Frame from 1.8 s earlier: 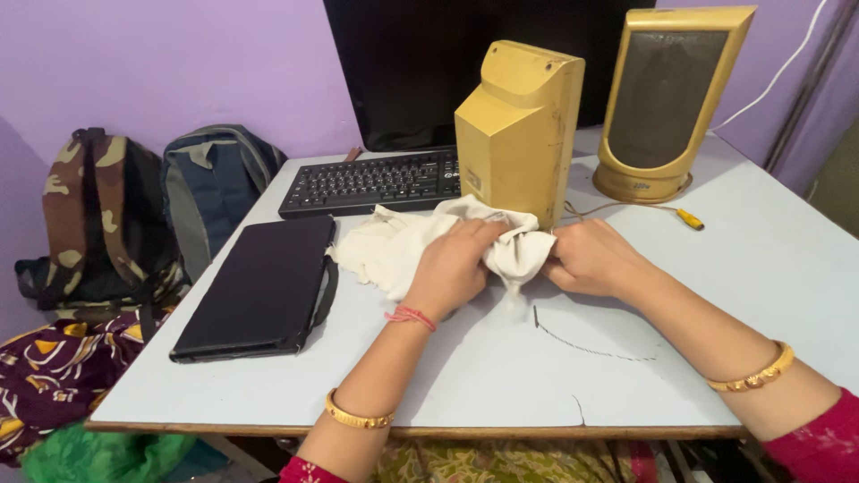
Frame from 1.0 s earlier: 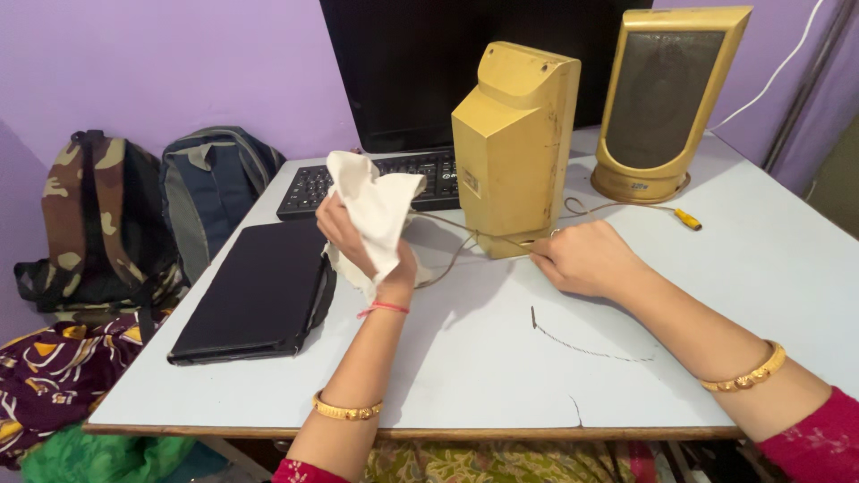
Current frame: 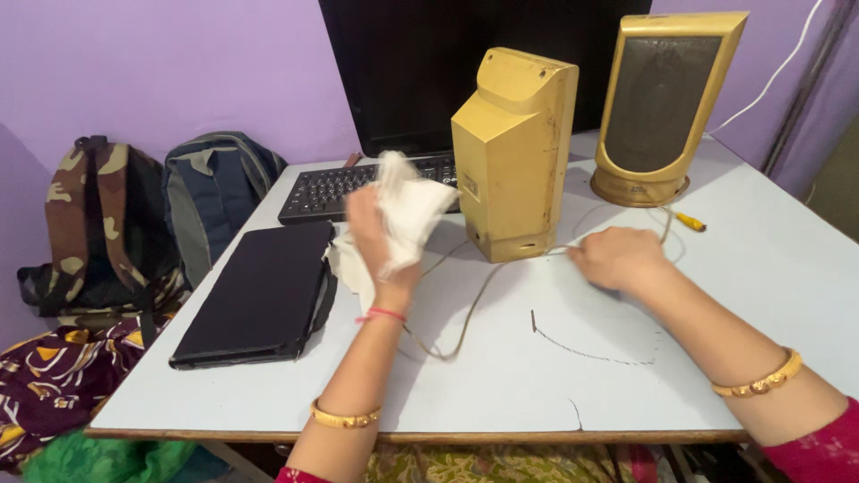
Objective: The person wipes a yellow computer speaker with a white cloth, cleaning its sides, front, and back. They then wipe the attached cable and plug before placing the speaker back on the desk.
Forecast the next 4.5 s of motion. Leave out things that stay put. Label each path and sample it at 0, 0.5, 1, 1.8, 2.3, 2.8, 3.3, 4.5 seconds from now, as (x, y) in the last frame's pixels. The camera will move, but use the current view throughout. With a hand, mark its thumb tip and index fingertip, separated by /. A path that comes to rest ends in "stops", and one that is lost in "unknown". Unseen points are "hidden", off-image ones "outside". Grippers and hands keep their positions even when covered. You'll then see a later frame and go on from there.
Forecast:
white cloth: (400, 221) (431, 259) (501, 230) (444, 260) (461, 264) (457, 265) (437, 258) (464, 256)
speaker cable with yellow plug: (517, 262) (558, 284) (613, 238) (617, 246) (623, 257) (596, 245) (581, 253) (626, 222)
left hand: (421, 211)/(389, 195) (513, 287)/(523, 246) (519, 183)/(521, 163) (538, 265)/(554, 239) (573, 267)/(569, 239) (568, 274)/(570, 225) (527, 224)/(516, 200) (576, 264)/(577, 207)
right hand: (572, 254)/(590, 261) (533, 291)/(522, 274) (602, 257)/(592, 239) (612, 254)/(602, 254) (594, 271)/(581, 259) (591, 251)/(584, 251) (602, 246)/(601, 250) (617, 250)/(608, 234)

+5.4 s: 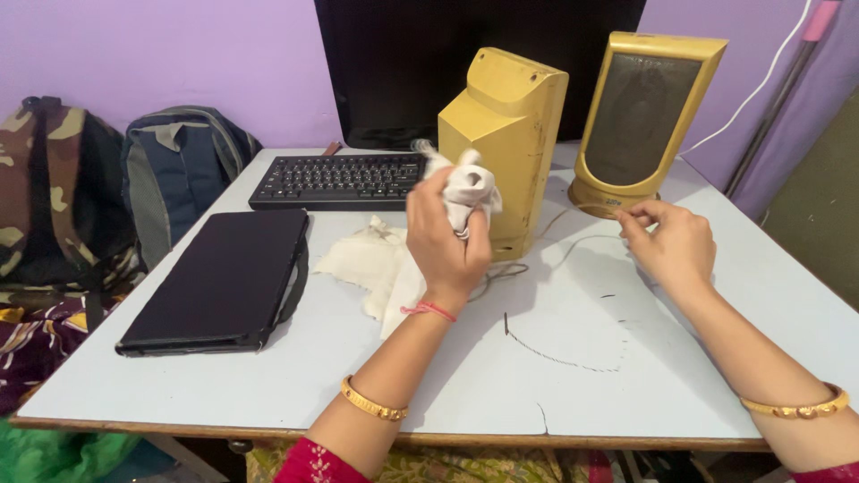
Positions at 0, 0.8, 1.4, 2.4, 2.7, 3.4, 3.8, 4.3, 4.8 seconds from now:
white cloth: (403, 255) (412, 259) (437, 235) (419, 257) (442, 251) (417, 258) (420, 251) (435, 265) (429, 267)
speaker cable with yellow plug: (570, 212) (560, 227) (603, 239) (565, 211) (564, 179) (576, 242) (591, 197) (562, 197) (588, 204)
left hand: (474, 214)/(452, 179) (510, 236)/(510, 206) (530, 264)/(530, 204) (490, 209)/(487, 190) (557, 272)/(560, 215) (519, 240)/(536, 217) (494, 224)/(486, 174) (557, 281)/(584, 244) (555, 251)/(554, 249)
right hand: (618, 217)/(624, 219) (581, 237)/(576, 232) (582, 260)/(577, 248) (590, 229)/(588, 236) (591, 238)/(577, 231) (581, 251)/(568, 251) (610, 222)/(598, 231) (585, 236)/(573, 234) (592, 231)/(581, 225)

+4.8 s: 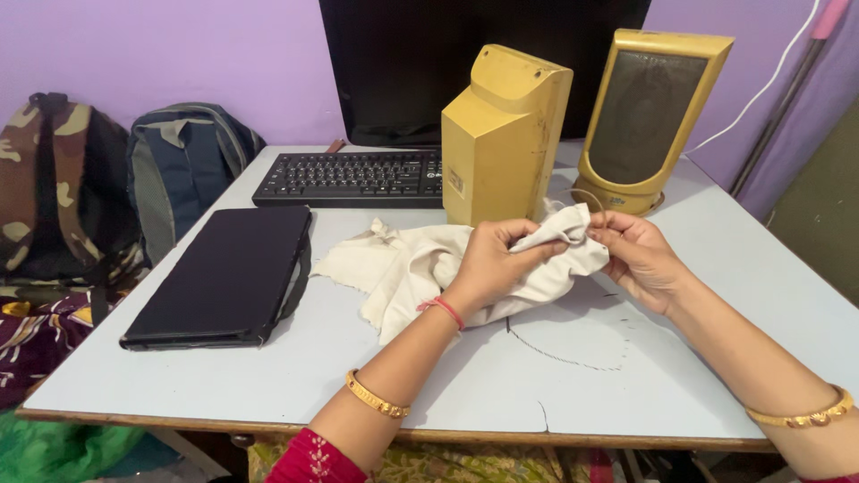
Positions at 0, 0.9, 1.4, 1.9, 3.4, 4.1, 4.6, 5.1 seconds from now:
white cloth: (432, 266) (431, 261) (417, 265) (414, 261) (410, 261) (405, 260) (382, 255) (388, 276)
speaker cable with yellow plug: (593, 204) (587, 215) (609, 222) (577, 227) (591, 262) (573, 254) (638, 234) (567, 286)
left hand: (559, 250)/(558, 248) (512, 216)/(511, 187) (548, 255)/(555, 235) (534, 252)/(553, 235) (534, 245)/(545, 228) (530, 249)/(544, 228) (461, 205)/(470, 184) (399, 189)/(375, 187)
right hand: (597, 231)/(586, 225) (597, 227)/(580, 225) (640, 206)/(627, 221) (581, 252)/(578, 199) (584, 229)/(572, 228) (565, 254)/(558, 210) (668, 203)/(653, 209) (579, 253)/(580, 230)

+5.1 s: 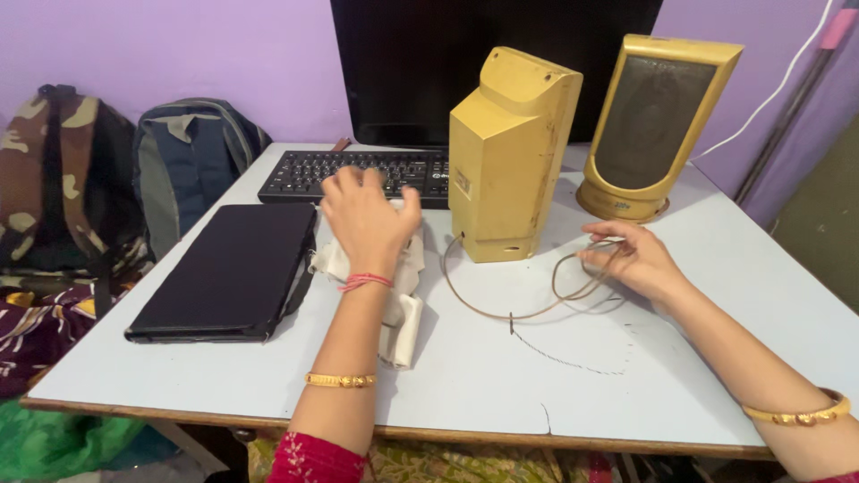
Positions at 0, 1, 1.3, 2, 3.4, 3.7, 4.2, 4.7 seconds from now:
white cloth: (392, 275) (363, 248) stops
yellow computer speaker: (511, 153) (501, 155) (506, 154) (526, 160) (570, 150) (549, 157) (517, 178) (519, 178)
speaker cable with yellow plug: (570, 288) (535, 310) (535, 309) (541, 316) (510, 284) (509, 274) (507, 232) (470, 238)
left hand: (406, 188)/(382, 185) (433, 244)/(421, 232) (445, 231)/(438, 231) (452, 219)/(444, 221) (481, 231)/(471, 243) (458, 226)/(451, 222) (424, 204)/(414, 200) (412, 174)/(398, 181)
right hand: (583, 256)/(584, 233) (526, 199)/(553, 134) (522, 197)/(533, 148) (512, 189)/(556, 133) (612, 155)/(553, 142) (601, 156)/(540, 139) (565, 158)/(518, 150) (543, 173)/(519, 163)

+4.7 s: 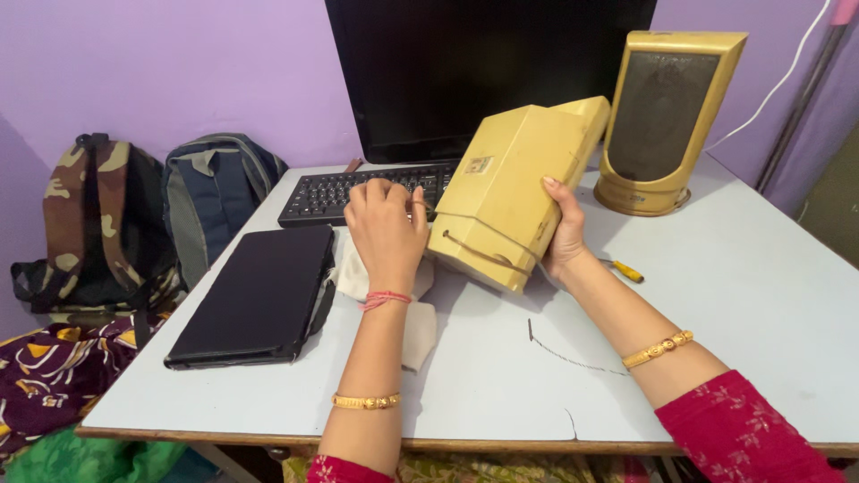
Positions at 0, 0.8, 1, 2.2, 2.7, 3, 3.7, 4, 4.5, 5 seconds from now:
yellow computer speaker: (518, 190) (573, 167) (576, 166) (597, 156) (576, 160) (566, 160) (530, 180) (529, 183) (561, 168) (558, 168)
speaker cable with yellow plug: (481, 248) (491, 218) (493, 220) (506, 214) (523, 222) (529, 213) (503, 224) (501, 236) (493, 231) (499, 241)
left hand: (420, 191)/(407, 199) (472, 201)/(461, 210) (481, 212)/(471, 212) (508, 233)/(505, 274) (541, 257)/(532, 285) (510, 261)/(505, 267) (443, 232)/(445, 223) (432, 202)/(421, 218) (440, 192)/(424, 217) (471, 222)/(456, 235)
right hand: (548, 180)/(525, 171) (573, 170)/(587, 155) (561, 176)/(598, 151) (595, 158)/(627, 153) (606, 154)/(570, 144) (611, 153)/(566, 135) (576, 164)/(536, 154) (569, 170)/(536, 162) (572, 175)/(561, 156) (552, 182)/(579, 145)

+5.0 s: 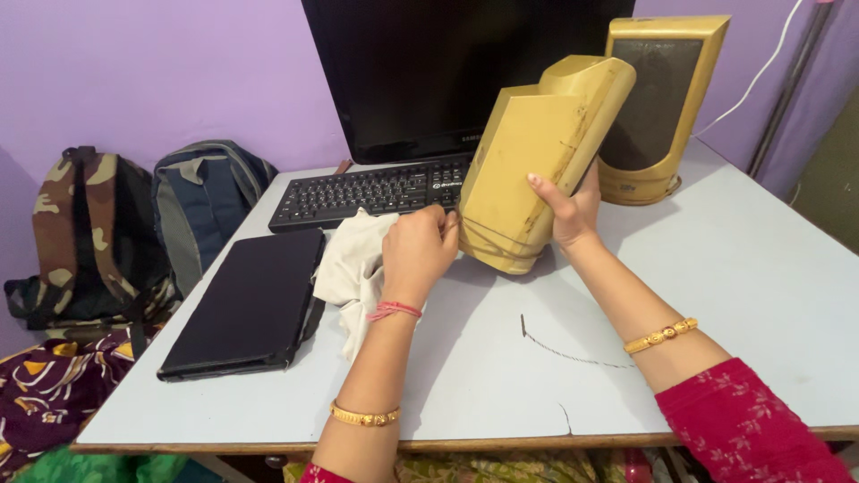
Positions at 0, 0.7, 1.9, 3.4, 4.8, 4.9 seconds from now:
yellow computer speaker: (541, 161) (580, 154) (586, 150) (557, 161) (566, 142) (571, 135)
speaker cable with yellow plug: (486, 237) (504, 213) (499, 209) (493, 224) stops
left hand: (456, 219)/(443, 233) (507, 237)/(500, 243) (473, 199)/(473, 196) (471, 223)/(468, 167) (486, 213)/(468, 161) (497, 213)/(491, 185)
right hand: (535, 176)/(561, 137) (567, 156)/(622, 148) (586, 159)/(588, 138) (566, 172)/(558, 148) (542, 166)/(591, 127) (546, 168)/(599, 124)

